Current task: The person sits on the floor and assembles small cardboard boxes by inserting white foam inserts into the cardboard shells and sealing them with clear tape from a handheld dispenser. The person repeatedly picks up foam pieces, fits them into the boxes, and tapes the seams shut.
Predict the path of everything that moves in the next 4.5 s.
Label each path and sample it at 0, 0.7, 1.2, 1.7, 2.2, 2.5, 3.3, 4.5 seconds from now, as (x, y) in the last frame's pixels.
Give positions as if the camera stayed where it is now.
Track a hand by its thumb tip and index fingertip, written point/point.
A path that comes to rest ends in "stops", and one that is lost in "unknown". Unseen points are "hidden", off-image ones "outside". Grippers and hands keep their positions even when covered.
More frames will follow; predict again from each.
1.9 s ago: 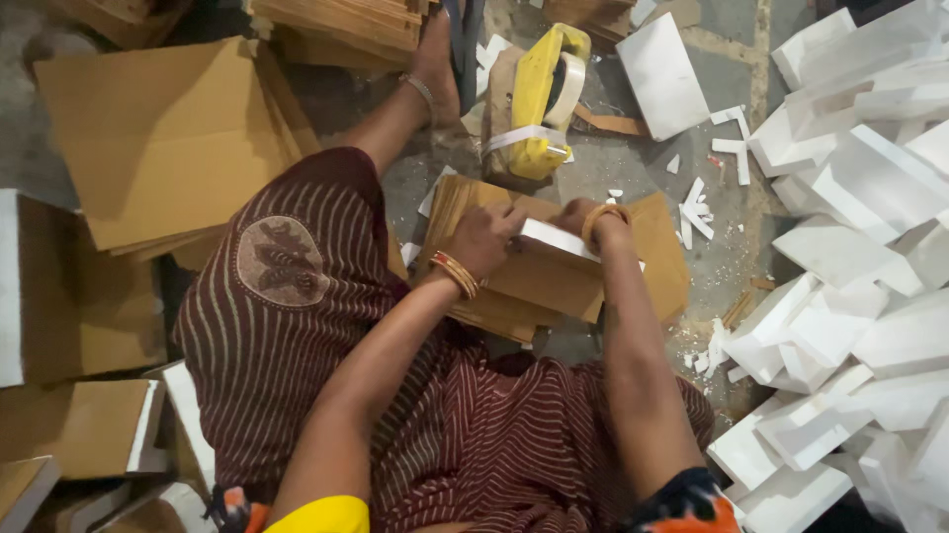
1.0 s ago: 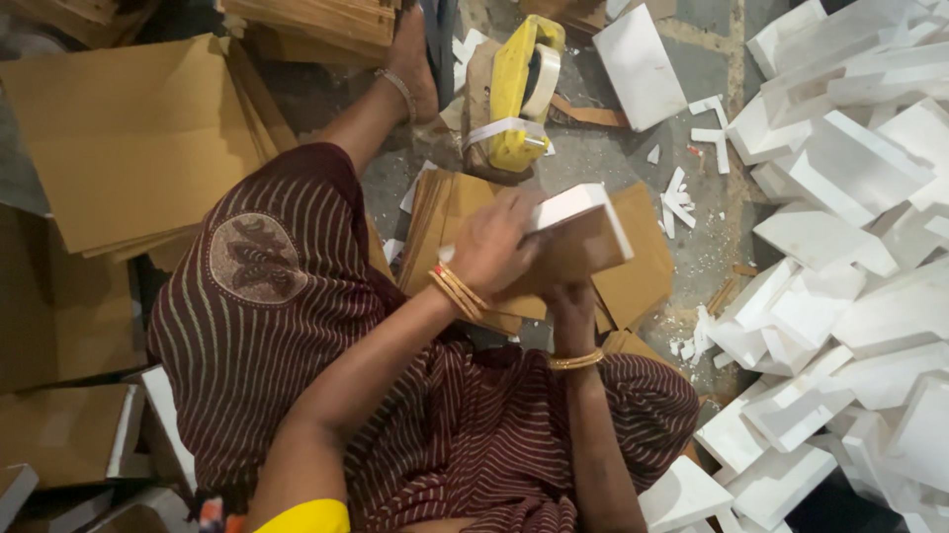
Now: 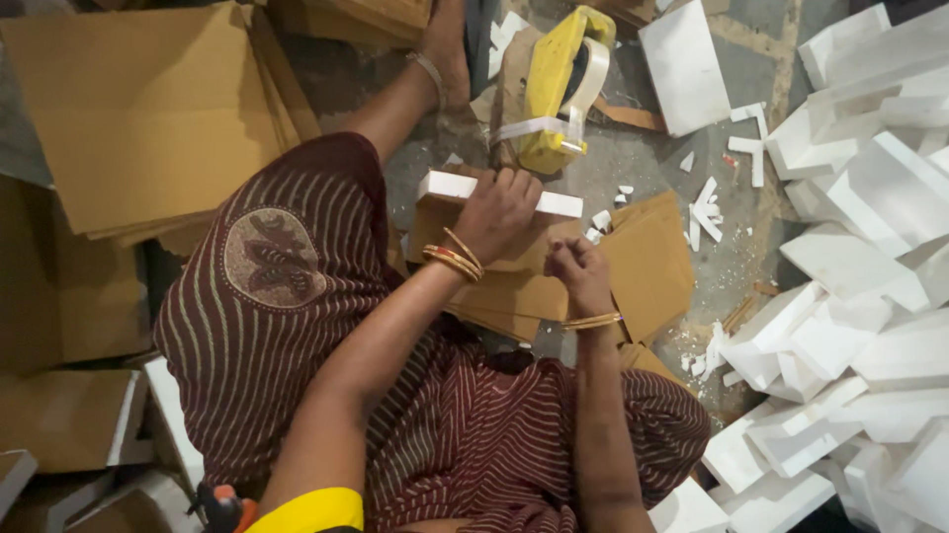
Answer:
cardboard-covered foam corner piece: (497, 222) (499, 230) (498, 231) (507, 246) (542, 248) (545, 244) (574, 248) (560, 260)
left hand: (543, 216)/(530, 196) (529, 211)/(533, 196) (529, 214)/(536, 196) (541, 237)/(545, 224) (501, 213)/(513, 197) (512, 216)/(527, 198) (539, 225)/(529, 194) (514, 239)/(520, 218)
right hand: (557, 246)/(551, 244) (591, 197)/(584, 190) (556, 195)/(549, 186) (568, 248)/(571, 229) (614, 174)/(611, 157) (590, 146)/(583, 146) (532, 242)/(527, 238) (541, 213)/(543, 208)

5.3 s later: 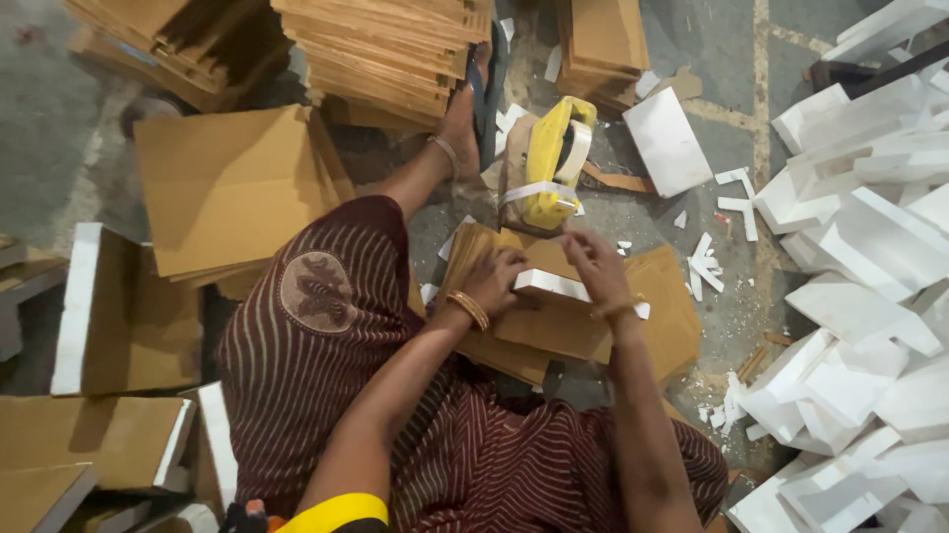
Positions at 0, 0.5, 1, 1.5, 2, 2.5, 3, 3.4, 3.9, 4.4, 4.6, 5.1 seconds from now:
cardboard-covered foam corner piece: (566, 311) (659, 300) hidden hidden hidden hidden hidden hidden hidden hidden hidden hidden
white L-shaped foam piece: (841, 477) (841, 477) (841, 477) (853, 471) (858, 454) (591, 314) (566, 330) (559, 316) (560, 290) (559, 296) (553, 290) (547, 279)
brown cardboard sheet: hidden (506, 298) (506, 298) (506, 298) (506, 298) (501, 288) (521, 274) (501, 264) (508, 241) (501, 240) (512, 247) hidden
left hand: (518, 297)/(529, 270) (503, 308)/(486, 281) (486, 330)/(495, 298) (503, 321)/(511, 289) (523, 323)/(529, 272) (511, 268)/(532, 241) (530, 264)/(518, 243) (542, 294)/(555, 275) (534, 282)/(552, 252) (543, 288)/(556, 261) (524, 278)/(527, 250) (529, 279)/(526, 244)
right hand: (564, 248)/(566, 235) (667, 321)/(671, 342) (426, 363)/(439, 331) (762, 445)/(791, 448) (804, 499)/(850, 513) (601, 380)/(603, 346) (591, 373)/(572, 337) (545, 355)/(537, 315) (579, 308)/(617, 275) (553, 296)/(575, 281) (548, 287)/(571, 274) (599, 222)/(591, 218)

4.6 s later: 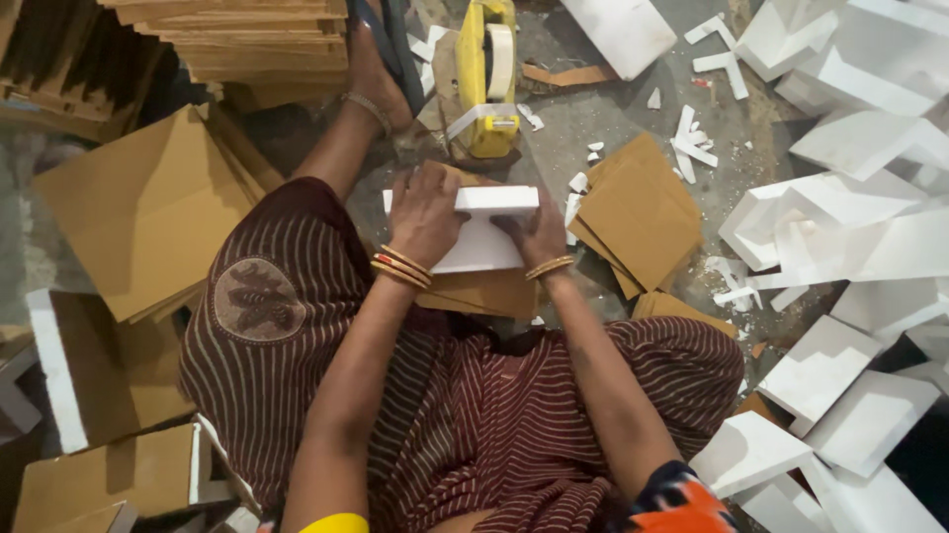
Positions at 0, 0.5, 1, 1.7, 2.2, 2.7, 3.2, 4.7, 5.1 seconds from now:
white L-shaped foam piece: (477, 227) (446, 214) (438, 220) (457, 206) (441, 218) (411, 231) (385, 218) (413, 203) (404, 210)
small brown cardboard sheet: (642, 213) (642, 213) (642, 213) (633, 202) (629, 197) (460, 278) (408, 265) (431, 241) (424, 246)
left hand: (463, 215)/(455, 183) (468, 215)/(450, 178) (467, 218)/(449, 179) (468, 217)/(449, 181) (465, 210)/(447, 181) (462, 210)/(450, 185) (473, 193)/(459, 198) (417, 212)/(393, 170) (416, 214)/(393, 178)
right hand: (493, 217)/(519, 192) (542, 121)/(533, 118) (553, 130)/(554, 117) (640, 222)/(674, 189) (638, 224)/(675, 206) (582, 264)/(570, 250) (459, 224)/(459, 207) (485, 208)/(511, 176) (483, 213)/(488, 190)

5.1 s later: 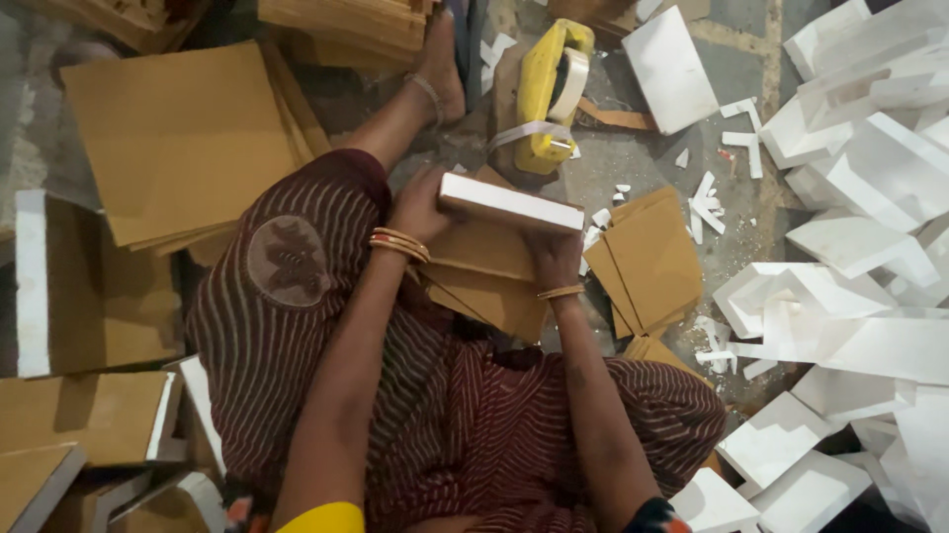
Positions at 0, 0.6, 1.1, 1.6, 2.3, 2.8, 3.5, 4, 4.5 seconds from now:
small brown cardboard sheet: (489, 243) (498, 239) (514, 242) (515, 241) (514, 238) stops
left hand: (464, 212)/(454, 172) (504, 205)/(509, 186) (503, 206)/(508, 185) (506, 208)/(508, 185) (505, 202)/(508, 179) (505, 200)/(511, 177) (504, 200)/(510, 181) (505, 204)/(510, 182) (507, 195)/(511, 176)
right hand: (525, 229)/(535, 209) (527, 231)/(536, 210) (582, 148)/(576, 148) (593, 151)/(588, 153) (564, 133)/(563, 134) (555, 129)/(583, 143) (591, 131)/(589, 142) (568, 176)/(574, 185) (563, 172)/(567, 166)

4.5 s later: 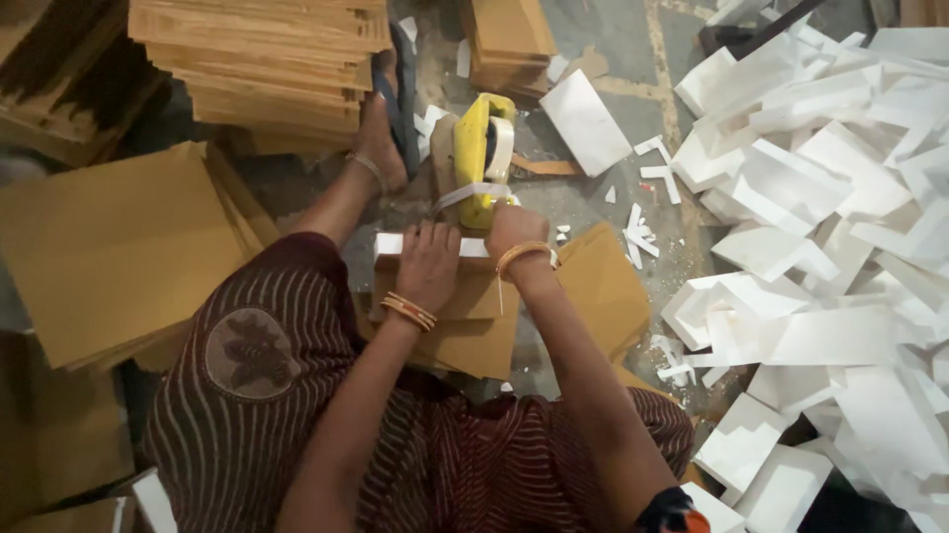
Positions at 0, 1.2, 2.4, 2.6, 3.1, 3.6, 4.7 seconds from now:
right hand: (498, 224)/(501, 218) (492, 224)/(497, 224) (567, 330)/(573, 328) (560, 321)/(562, 319) (544, 317)/(550, 299) (514, 232)/(508, 233) (569, 286)/(579, 277)

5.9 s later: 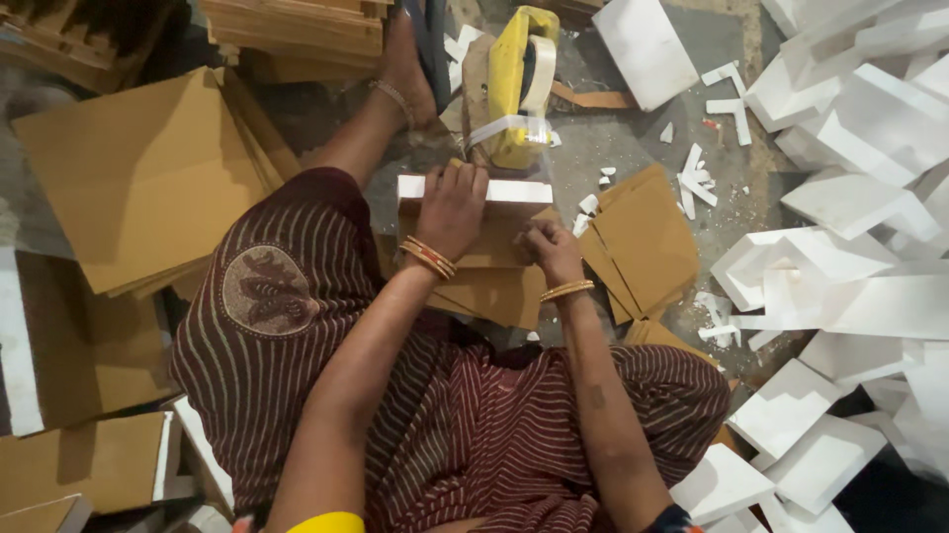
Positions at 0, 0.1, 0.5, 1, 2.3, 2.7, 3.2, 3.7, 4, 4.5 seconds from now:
white L-shaped foam piece: (492, 190) (494, 189) (494, 189) (495, 190) (523, 202) (531, 202) (549, 194) (554, 197) (541, 196) (541, 202)
small brown cardboard sheet: (492, 232) (493, 232) (495, 230) (497, 231) (502, 243) (515, 243) (549, 231) (548, 232) (538, 240) (538, 243)
left hand: (478, 194)/(480, 171) (477, 196)/(480, 173) (477, 195)/(481, 178) (477, 201)/(483, 177) (447, 194)/(461, 163) (468, 202)/(469, 176) (489, 204)/(492, 177) (500, 214)/(500, 184) (490, 214)/(498, 183) (489, 218)/(491, 192)
right hand: (530, 228)/(525, 234) (530, 223)/(532, 226) (551, 203)/(550, 189) (532, 163)/(526, 161) (569, 244)/(565, 223) (560, 115)/(554, 116) (515, 227)/(512, 222) (521, 233)/(523, 233) (551, 165)/(556, 162) (525, 176)/(530, 177)

